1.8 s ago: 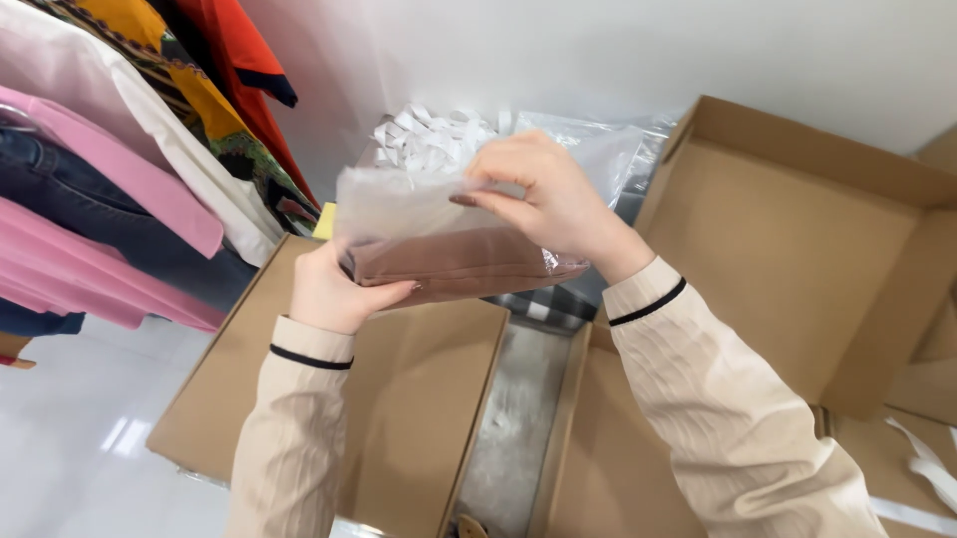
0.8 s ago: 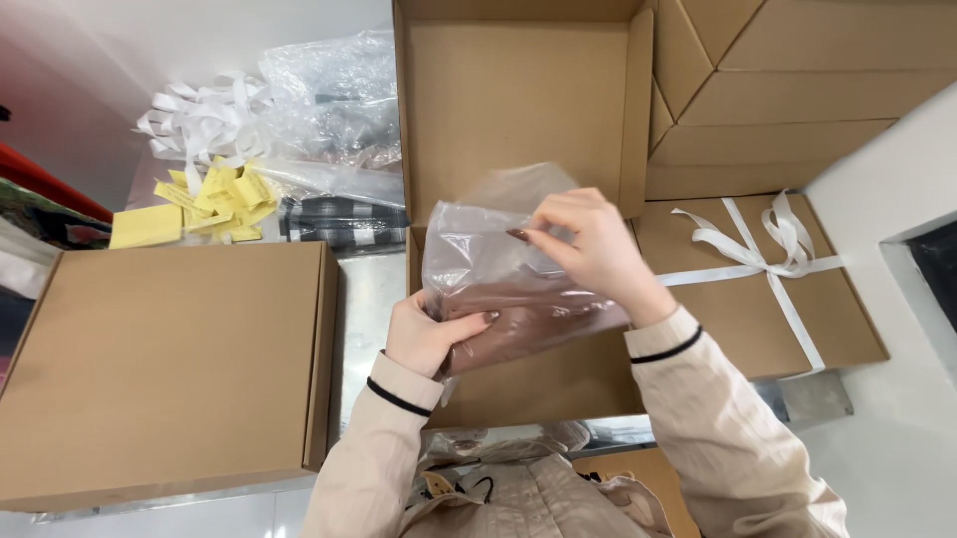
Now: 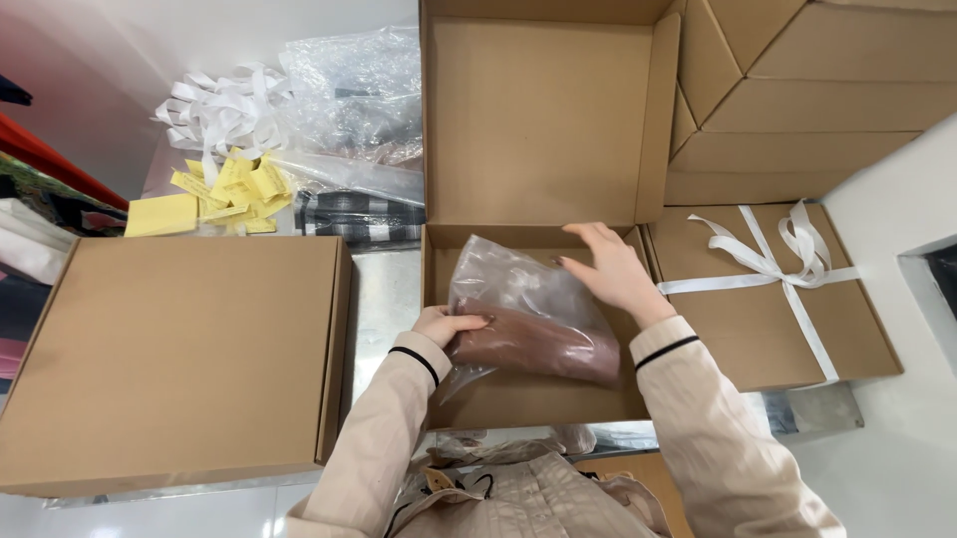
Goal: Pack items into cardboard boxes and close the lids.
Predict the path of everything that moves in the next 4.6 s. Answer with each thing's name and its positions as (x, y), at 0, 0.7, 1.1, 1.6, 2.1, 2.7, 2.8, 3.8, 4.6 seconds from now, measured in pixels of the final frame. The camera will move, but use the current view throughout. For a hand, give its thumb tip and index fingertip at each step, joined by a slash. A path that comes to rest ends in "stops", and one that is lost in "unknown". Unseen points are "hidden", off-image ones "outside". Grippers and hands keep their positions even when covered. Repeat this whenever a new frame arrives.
brown garment in clear plastic bag: (531, 329) (543, 329) (540, 342) (542, 338) (541, 335) (553, 325) (552, 326) (540, 287) (542, 277)
left hand: (497, 327)/(483, 322) (497, 339)/(480, 316) (493, 369)/(477, 347) (492, 364)/(479, 341) (486, 359)/(474, 340) (484, 316)/(471, 316) (491, 313)/(476, 318) (535, 291)/(511, 262) (449, 130)/(396, 95)
right hand: (565, 262)/(563, 229) (598, 281)/(617, 270) (610, 274)/(605, 247) (615, 256)/(601, 237) (614, 243)/(596, 240) (624, 257)/(619, 264) (617, 259)/(612, 265) (549, 282)/(560, 256) (668, 164)/(693, 168)

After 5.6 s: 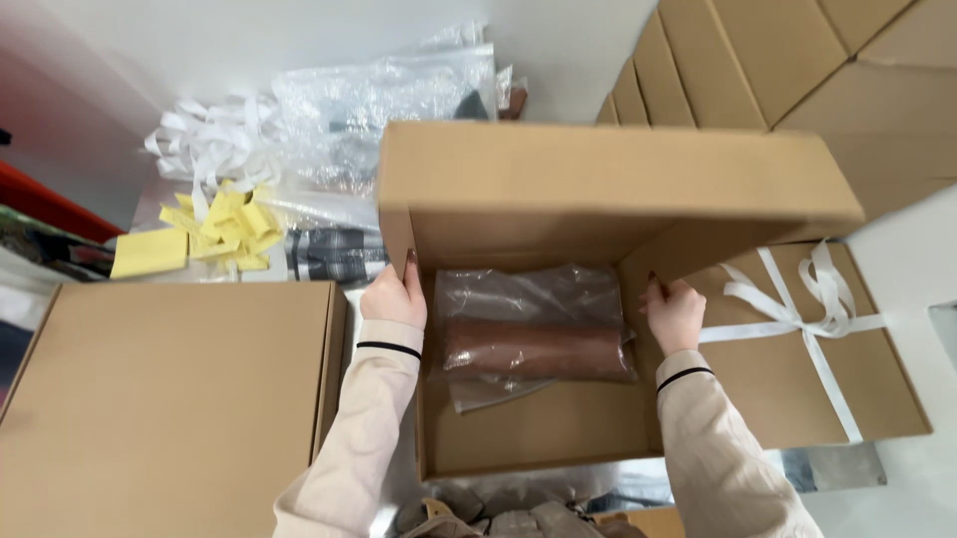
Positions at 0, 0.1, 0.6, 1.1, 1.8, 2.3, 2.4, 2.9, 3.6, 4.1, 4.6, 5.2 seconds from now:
cardboard box with hinged lid: (553, 284) (559, 308) (584, 400) (562, 404) (530, 396) (525, 398) (529, 412) (552, 418) (550, 363) (544, 359) (541, 419) (506, 400)
left hand: (409, 259)/(406, 285) (413, 294)/(412, 321) (458, 495)/(380, 439) outside/(443, 513) outside/(410, 486) outside/(393, 480) outside/(378, 471) (310, 408)/(325, 403) (350, 331)/(336, 263) (369, 338)/(332, 274) (357, 492)/(324, 417) (435, 501)/(394, 452)
right hand: (652, 282)/(650, 299) (645, 301)/(651, 313) (768, 433)/(828, 394) (747, 525)/(712, 485) outside/(647, 501) outside/(660, 506) outside/(685, 509) (803, 423)/(768, 389) (782, 384)/(737, 325) (731, 377)/(751, 299) (711, 500)/(778, 425) (581, 486)/(604, 444)

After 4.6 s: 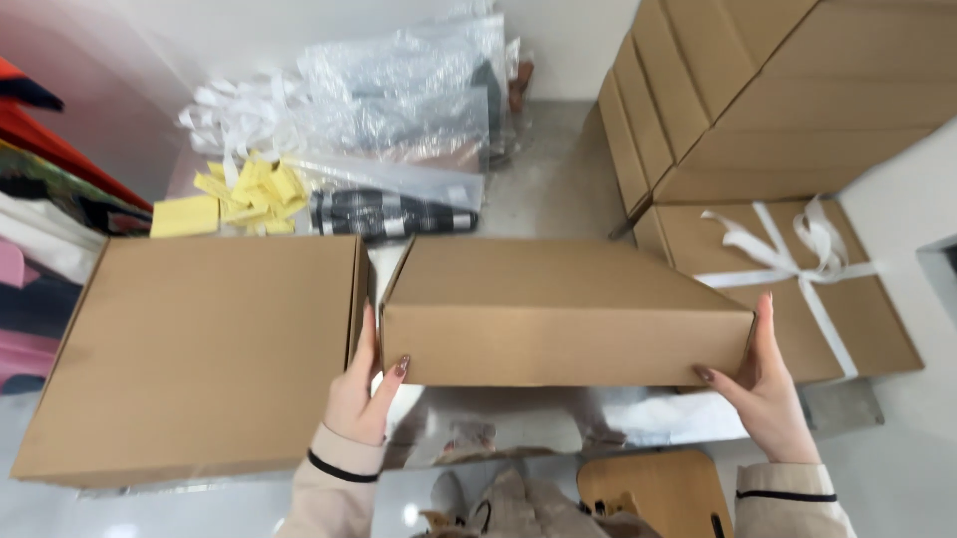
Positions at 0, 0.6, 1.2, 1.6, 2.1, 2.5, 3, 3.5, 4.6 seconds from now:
cardboard box with hinged lid: (556, 311) (522, 322) (525, 325) (526, 329) (525, 363) (521, 400) (552, 471) (562, 480) (106, 344)
left hand: (399, 363)/(368, 306) (460, 406)/(422, 364) (464, 317)/(444, 283) (433, 375)/(387, 347) (426, 415)/(401, 408) (407, 464)/(391, 452) outside/(400, 529) outside outside
right hand: (709, 371)/(765, 302) (593, 392)/(613, 356) (561, 319)/(586, 287) (601, 360)/(654, 328) (601, 397)/(627, 389) (629, 460)/(624, 453) outside/(683, 522) outside/(671, 505) (146, 424)/(206, 388)

